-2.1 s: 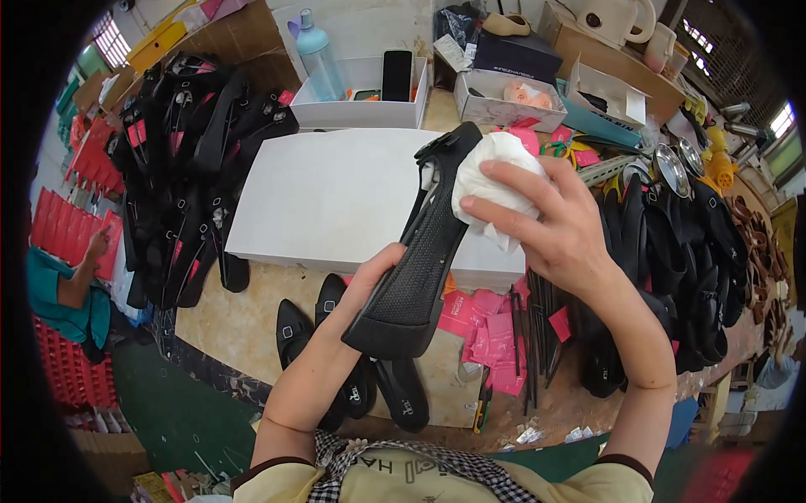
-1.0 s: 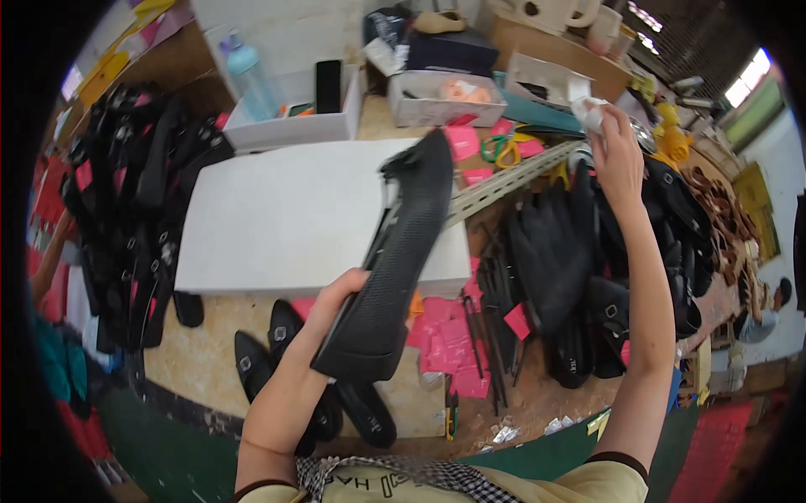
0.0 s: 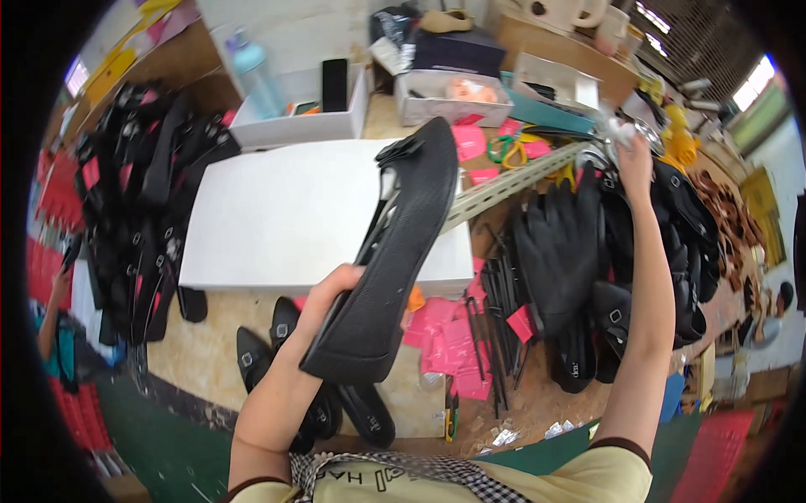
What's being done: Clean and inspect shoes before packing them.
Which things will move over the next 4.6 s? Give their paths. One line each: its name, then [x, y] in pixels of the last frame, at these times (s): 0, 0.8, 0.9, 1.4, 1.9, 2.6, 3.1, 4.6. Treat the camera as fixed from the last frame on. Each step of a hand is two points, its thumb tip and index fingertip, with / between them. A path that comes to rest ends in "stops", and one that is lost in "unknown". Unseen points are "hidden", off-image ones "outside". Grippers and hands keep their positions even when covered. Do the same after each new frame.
black buckled flat shoe: [390, 251] [372, 293] [390, 283] [380, 292] [389, 276] [421, 272] [279, 286] hidden
white cleaning cloth: [621, 132] [452, 244] [413, 349] [459, 257] [444, 272] [579, 131] [620, 120] hidden
left hand: [355, 264]/[405, 279] [361, 300]/[398, 310] [355, 296]/[392, 306] [362, 298]/[397, 311] [376, 309]/[396, 291] [403, 345]/[385, 270] [282, 328]/[286, 302] [107, 281]/[95, 269]
right hand: [616, 145]/[617, 131] [447, 316]/[399, 314] [452, 330]/[408, 329] [485, 279]/[444, 259] [485, 280]/[453, 265] [585, 157]/[595, 137] [628, 147]/[632, 137] [433, 413]/[430, 396]

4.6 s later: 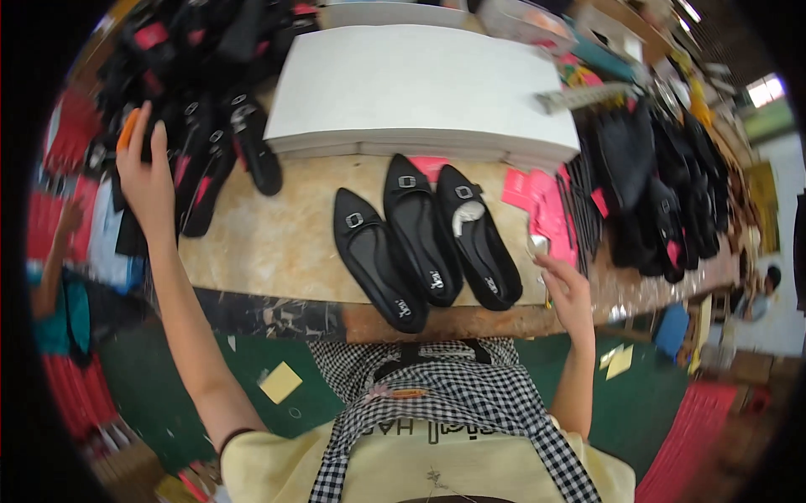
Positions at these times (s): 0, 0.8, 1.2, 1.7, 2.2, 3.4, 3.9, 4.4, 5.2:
black buckled flat shoe: [378, 262] [378, 262] [378, 262] [378, 262] [378, 262] [378, 262] [378, 262] [349, 266] [326, 272]
white stuffing paper: hidden hidden [415, 85] [495, 286] [431, 242] [408, 208] stops
white stuffing paper: hidden hidden hidden hidden hidden [490, 248] [389, 252] [334, 260] [310, 238]
right hand: [545, 274]/[539, 257] [539, 269]/[536, 252] [547, 281]/[544, 263] [487, 269]/[466, 251] [445, 236]/[435, 211] [533, 228]/[505, 216] [391, 278]/[372, 224] [347, 264]/[335, 237] [583, 197]/[578, 195]

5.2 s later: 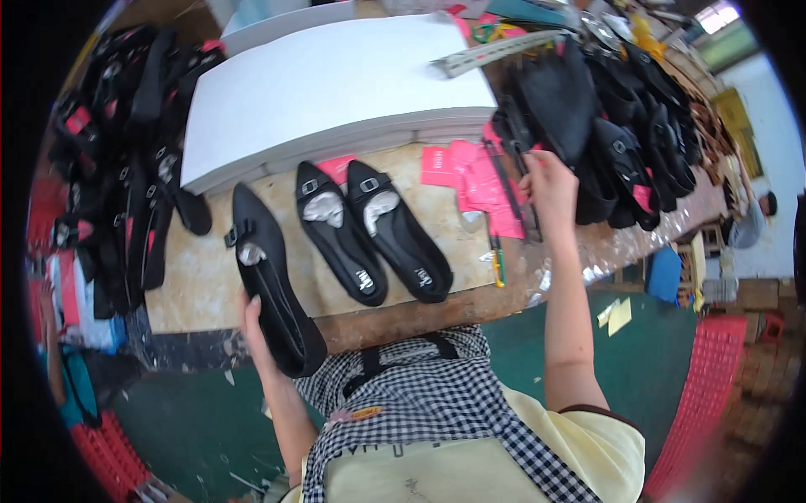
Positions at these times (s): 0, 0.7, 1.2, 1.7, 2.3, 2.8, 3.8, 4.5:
black buckled flat shoe: [273, 283] [300, 221] [291, 233] [240, 276] stops
black buckled flat shoe: [340, 234] [340, 234] [340, 234] [342, 233] [315, 225] [325, 231] [277, 286] [277, 286]
black buckled flat shoe: [398, 231] [398, 231] [398, 231] [398, 231] [398, 231] [398, 231] [343, 245] [312, 234]
white stuffing paper: [324, 209] [324, 209] [324, 209] [326, 207] [307, 195] [321, 194] hidden hidden
white stuffing paper: [252, 254] [282, 196] [271, 197] hidden hidden hidden hidden hidden
thin black plastic rod: [526, 182] [343, 227] [300, 221] [234, 285] stops
thin black plastic rod: hidden hidden hidden [486, 203] [351, 238] [329, 227] [276, 293] [276, 293]
thin black plastic rod: hidden hidden hidden hidden hidden hidden [406, 190] [345, 239]
left hand: [256, 298]/[266, 278] [260, 259]/[303, 230] [270, 273]/[309, 241] [327, 268]/[303, 237] [299, 253]/[325, 237] [307, 270]/[335, 242] [328, 253]/[359, 243] [307, 256]/[317, 235]
right hand: [528, 160]/[524, 158] [360, 279]/[348, 247] [318, 265]/[317, 240] [492, 218]/[493, 213] [394, 280]/[380, 252] [349, 262]/[345, 237] [447, 251]/[439, 216] [387, 285]/[377, 262]

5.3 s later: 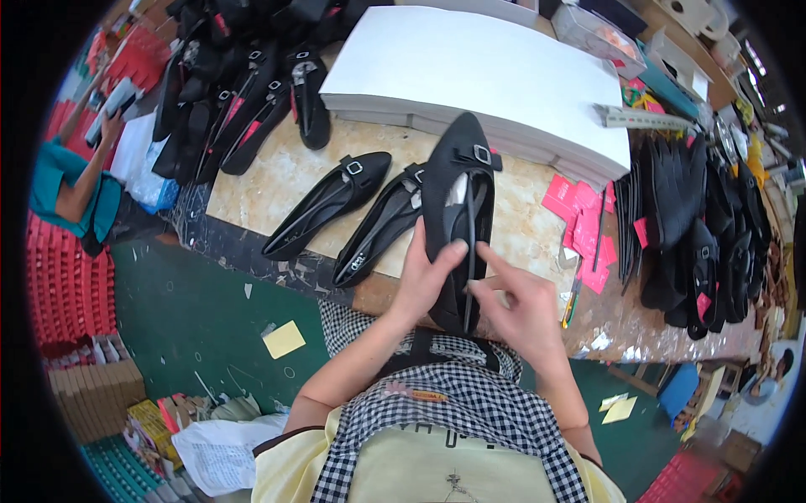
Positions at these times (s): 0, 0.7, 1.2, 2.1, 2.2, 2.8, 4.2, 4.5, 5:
black buckled flat shoe: [327, 205] [290, 197] hidden hidden hidden hidden hidden hidden hidden
black buckled flat shoe: [382, 226] [306, 184] hidden hidden hidden hidden hidden hidden hidden
black buckled flat shoe: [458, 220] [311, 247] hidden hidden hidden hidden hidden hidden hidden
black buckled flat shoe with pink tag: hidden hidden hidden [728, 201] [722, 192] [615, 198] [427, 231] [435, 225] [435, 225]
black buckled flat shoe with pink tag: hidden hidden hidden hidden hidden hidden [644, 246] [532, 239] [538, 237]
white stuffing paper: hidden hidden hidden hidden hidden hidden hidden [502, 74] [569, 243]
thin black plastic rod: [378, 231] [293, 208] hidden hidden hidden hidden hidden hidden hidden
thin black plastic rod: [471, 245] [328, 260] hidden hidden hidden hidden hidden hidden hidden
left hand: [456, 239]/[449, 213] [308, 246]/[291, 238] [129, 11]/[136, 9] [565, 271]/[578, 260] [573, 277]/[586, 265] [600, 213]/[593, 207] [406, 230]/[394, 212] [503, 66]/[501, 38] [551, 294]/[553, 271]
right hand: [482, 286]/[484, 247] [480, 256]/[473, 246] [455, 264]/[454, 258] [716, 217]/[727, 207] [713, 209]/[723, 200] [674, 279]/[681, 268] [619, 309]/[620, 306] [499, 300]/[507, 282] [569, 277]/[550, 258]

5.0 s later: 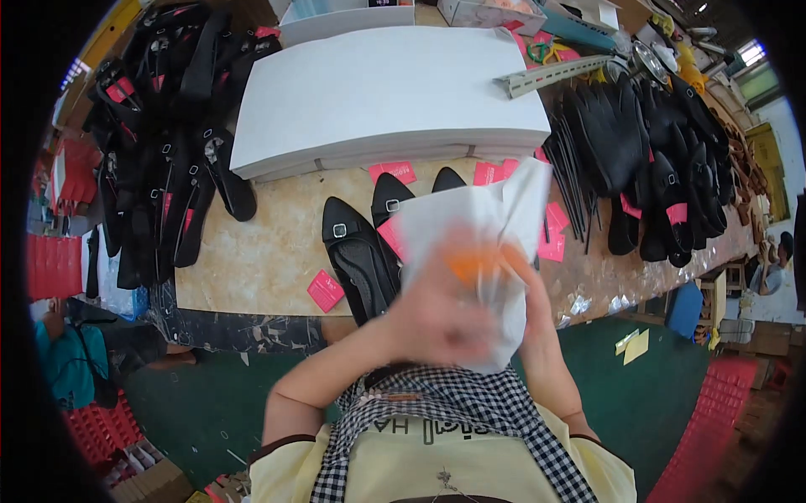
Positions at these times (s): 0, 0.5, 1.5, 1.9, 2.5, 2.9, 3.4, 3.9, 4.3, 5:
black buckled flat shoe with pink tag: [395, 220] [395, 220] [395, 220] [395, 220] [406, 242] [404, 238] [408, 231] stops
white stuffing paper: [476, 251] [504, 231] [470, 218] stops
white stuffing paper: hidden hidden [379, 90] [487, 262] [411, 261] [397, 224] [398, 213] stops
white stuffing paper: hidden hidden hidden hidden hidden hidden [379, 90] [404, 137] [347, 276] [348, 262]
left hand: [487, 296]/[481, 274] [479, 285]/[471, 275] [380, 90]/[376, 62] [481, 312]/[488, 288] [457, 322]/[438, 298] [463, 320]/[442, 296] [393, 95]/[381, 72] [439, 188]/[428, 179] [346, 269]/[319, 242] [430, 336]/[409, 311]
right hand: [511, 263]/[490, 249] [490, 257]/[490, 214] [502, 242]/[507, 210] [496, 248]/[467, 230] [417, 249]/[404, 232] [401, 215]/[403, 178] [443, 277]/[442, 227] [496, 241]/[484, 203] [384, 295]/[373, 239] [363, 256]/[354, 236]

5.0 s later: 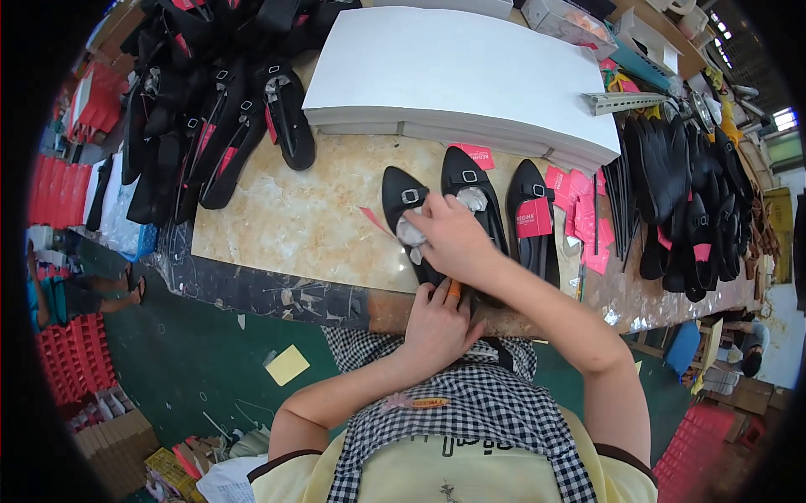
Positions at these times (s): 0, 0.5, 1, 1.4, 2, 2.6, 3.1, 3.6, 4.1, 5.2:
black buckled flat shoe with pink tag: [418, 233] [446, 229] [445, 222] [418, 222] [413, 230] [428, 206] [398, 201] [376, 214] [326, 231] [326, 231]
black buckled flat shoe with pink tag: [475, 214] [475, 214] [475, 214] [475, 214] [475, 214] [475, 214] [475, 214] [475, 214] [477, 228] [451, 209]
white stuffing paper: [471, 199] [471, 199] [471, 199] [471, 199] [471, 199] [471, 199] [471, 199] [471, 199] [473, 193] [441, 171]
white stuffing paper: [412, 234] [429, 221] [433, 190] [402, 185] [398, 194] [419, 168] [384, 166] [361, 159] hidden hidden
thin black plastic rod: hidden hidden hidden hidden hidden [586, 210] [408, 208] [364, 223] [319, 240] [319, 240]
thin black plastic rod: hidden hidden hidden hidden hidden hidden hidden hidden [611, 233] [485, 204]
bunch of black plastic rods: [617, 201] [617, 201] [615, 184] [629, 200] [604, 242] [609, 229] stops
left hand: [481, 326]/[463, 297] [429, 287]/[403, 247] [404, 238]/[454, 243] [374, 240]/[431, 234] [373, 246]/[431, 241] [382, 221]/[447, 224] [369, 230]/[398, 211] [345, 224]/[376, 210] [455, 239]/[447, 213] [408, 253]/[447, 224]
right hand: [429, 231]/[423, 208] [451, 218]/[470, 174] [611, 207]/[623, 203] [643, 183]/[639, 189] [612, 226]/[608, 214] [583, 251]/[585, 243] [476, 248]/[467, 222] [522, 255]/[523, 226] [612, 243]/[616, 244] [506, 252]/[503, 230]

